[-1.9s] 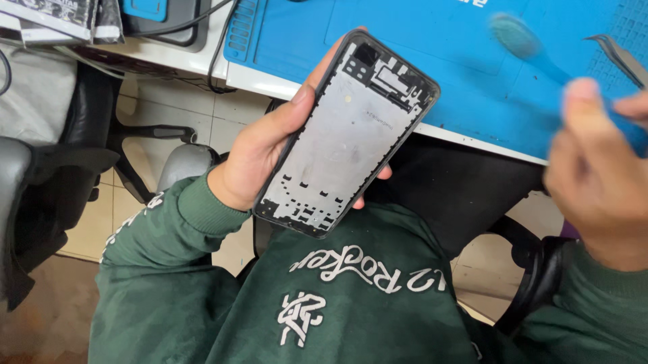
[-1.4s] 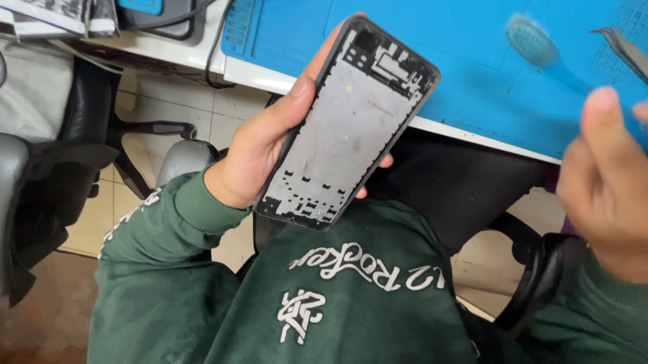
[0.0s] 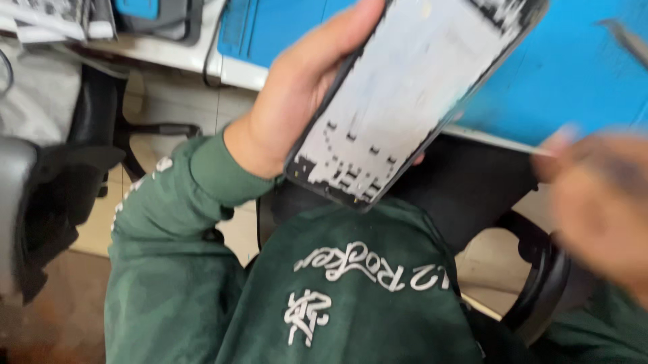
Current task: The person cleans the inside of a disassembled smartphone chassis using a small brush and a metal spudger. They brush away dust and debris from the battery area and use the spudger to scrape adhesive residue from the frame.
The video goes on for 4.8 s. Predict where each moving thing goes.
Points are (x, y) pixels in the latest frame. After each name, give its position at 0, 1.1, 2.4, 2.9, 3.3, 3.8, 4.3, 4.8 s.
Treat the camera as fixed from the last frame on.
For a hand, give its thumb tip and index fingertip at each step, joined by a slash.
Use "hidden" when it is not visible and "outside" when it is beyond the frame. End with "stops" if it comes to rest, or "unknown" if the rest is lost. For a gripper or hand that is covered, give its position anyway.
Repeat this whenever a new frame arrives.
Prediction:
disassembled smartphone chassis: (417, 83) (357, 56) (337, 24) (338, 28) (346, 34) (348, 28) (353, 36) (413, 65)
blue toothbrush: (532, 148) (441, 190) (504, 166) (508, 154) (480, 166) (518, 147) (631, 80) (549, 122)
left hand: (359, 14)/(429, 36) outside/(378, 6) (335, 2)/outside outside (333, 3)/outside (338, 5)/outside (351, 13)/(402, 0) (421, 69)/(446, 27)
right hand: (482, 201)/(460, 181) (479, 198)/(459, 181) (515, 168)/(511, 155) (507, 178)/(500, 168) (507, 168)/(503, 168) (501, 175)/(497, 166) (518, 176)/(517, 165) (545, 159)/(543, 138)

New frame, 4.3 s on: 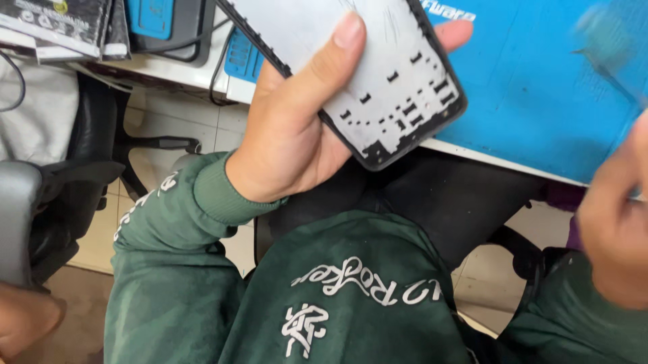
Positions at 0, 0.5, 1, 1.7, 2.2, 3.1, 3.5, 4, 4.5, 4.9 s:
disassembled smartphone chassis: (349, 45) (412, 73) (437, 104) (341, 29) (368, 43) (497, 92) (497, 92) (499, 103) (504, 107) (530, 117)
blue toothbrush: (634, 93) (548, 121) (526, 162) hidden hidden outside stops
curved metal tweezers: (627, 87) (627, 87) (627, 87) (627, 87) (627, 87) (501, 175) (443, 201) (483, 159) (529, 112) (569, 70)
left hand: (348, 24)/(400, 10) (420, 79)/(444, 35) (430, 114)/(448, 14) (345, 43)/outside (349, 50)/outside (432, 127)/(453, 88) (436, 218)/(438, 205) (314, 141)/(292, 123) (286, 157)/(280, 130) (303, 164)/(305, 136)
right hand: (518, 183)/(516, 172) (545, 166)/(543, 145) (614, 159)/(610, 134) (453, 227)/(451, 125) (421, 214)/(403, 174) (506, 188)/(509, 160) (447, 225)/(445, 200) (467, 149)/(561, 126) (481, 149)/(527, 78) (562, 76)/(575, 60)

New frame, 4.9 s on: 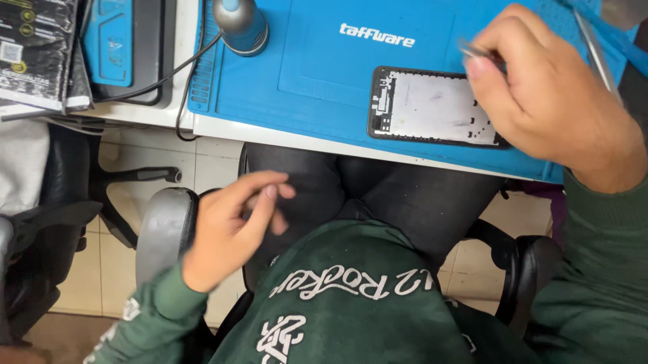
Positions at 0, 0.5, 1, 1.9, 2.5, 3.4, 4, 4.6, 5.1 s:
curved metal tweezers: (491, 61) (452, 69) (442, 114) (433, 124) hidden hidden (555, 103) (547, 103) (528, 109)
left hand: (274, 194)/(272, 168) (356, 122)/(368, 54) (354, 122)/(370, 65) (367, 154)/(379, 75) (358, 142)/(372, 70) (359, 126)/(373, 100) (439, 170)/(458, 150) (447, 165)/(431, 167) (443, 170)/(426, 171)
right hand: (469, 73)/(475, 57) (438, 69)/(429, 49) (420, 104)/(421, 84) (408, 109)/(403, 88) (438, 114)/(434, 92) (546, 90)/(529, 83) (549, 105)/(529, 102) (542, 108)/(525, 100) (523, 122)/(521, 105)

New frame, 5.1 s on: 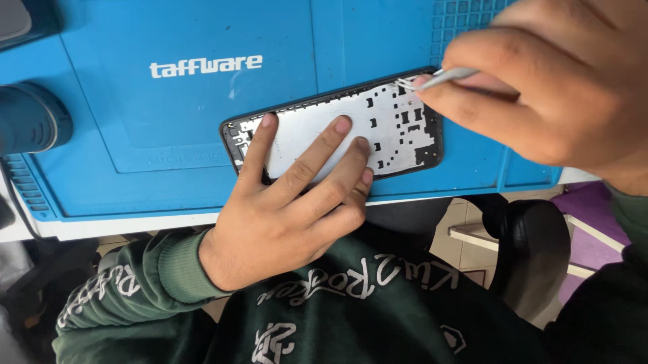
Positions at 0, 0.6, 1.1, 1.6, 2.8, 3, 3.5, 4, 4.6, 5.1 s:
curved metal tweezers: (461, 74) (509, 62) (501, 107) (498, 118) (243, 96) (242, 94) (299, 138) (281, 125) (278, 131) (275, 137)
left hand: (356, 191)/(333, 200) (354, 187)/(335, 197) (356, 190)/(336, 199) (357, 193)/(335, 198) (348, 202)/(332, 191) (346, 206)/(332, 196) (233, 228)/(164, 165) (247, 222)/(187, 125) (245, 219)/(193, 123) (245, 217)/(195, 123)
right hand: (450, 103)/(439, 83) (499, 67)/(466, 75) (506, 107)/(472, 92) (501, 115)/(470, 101) (267, 125)/(209, 118) (275, 117)/(221, 117) (290, 141)/(267, 119) (266, 119)/(251, 110) (276, 133)/(255, 116) (272, 135)/(248, 118)

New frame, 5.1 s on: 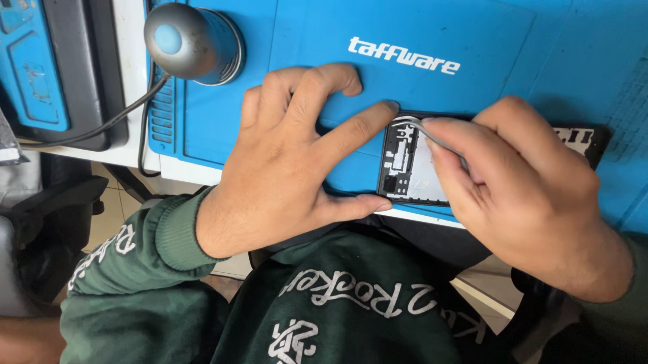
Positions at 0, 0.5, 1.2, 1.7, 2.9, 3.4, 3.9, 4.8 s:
curved metal tweezers: (450, 148) (445, 150) (444, 144) (444, 146) (442, 149) (449, 141) (434, 133) (438, 126)
right hand: (437, 145)/(438, 124) (437, 145)/(434, 127) (439, 146)/(436, 132) (434, 148)/(434, 134) (428, 149)/(432, 139) (431, 137)/(434, 126) (428, 133)/(418, 123) (438, 122)/(423, 118)

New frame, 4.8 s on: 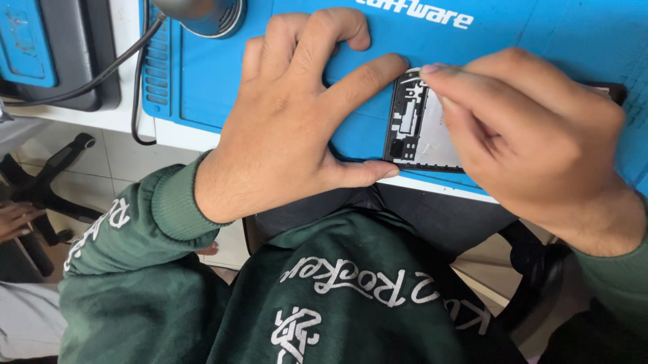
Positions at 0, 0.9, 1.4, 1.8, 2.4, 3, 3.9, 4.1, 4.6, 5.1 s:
curved metal tweezers: (452, 85) (450, 88) (444, 91) (441, 106) (438, 112) (440, 119) (434, 130) (433, 129) (428, 129) (419, 144)
left hand: (383, 177)/(398, 69) (385, 179)/(400, 72) (382, 183)/(398, 75) (385, 183)/(397, 75) (384, 182)/(397, 77) (380, 182)/(400, 79) (385, 190)/(400, 76) (385, 189)/(399, 74) (382, 187)/(414, 96) (383, 187)/(411, 95)
right hand: (452, 82)/(437, 75) (449, 88)/(439, 77) (439, 95)/(429, 86) (436, 114)/(424, 104) (434, 127)/(423, 120) (432, 135)/(419, 121) (431, 140)/(420, 133) (430, 144)/(417, 135) (428, 153)/(416, 140) (431, 171)/(409, 155)

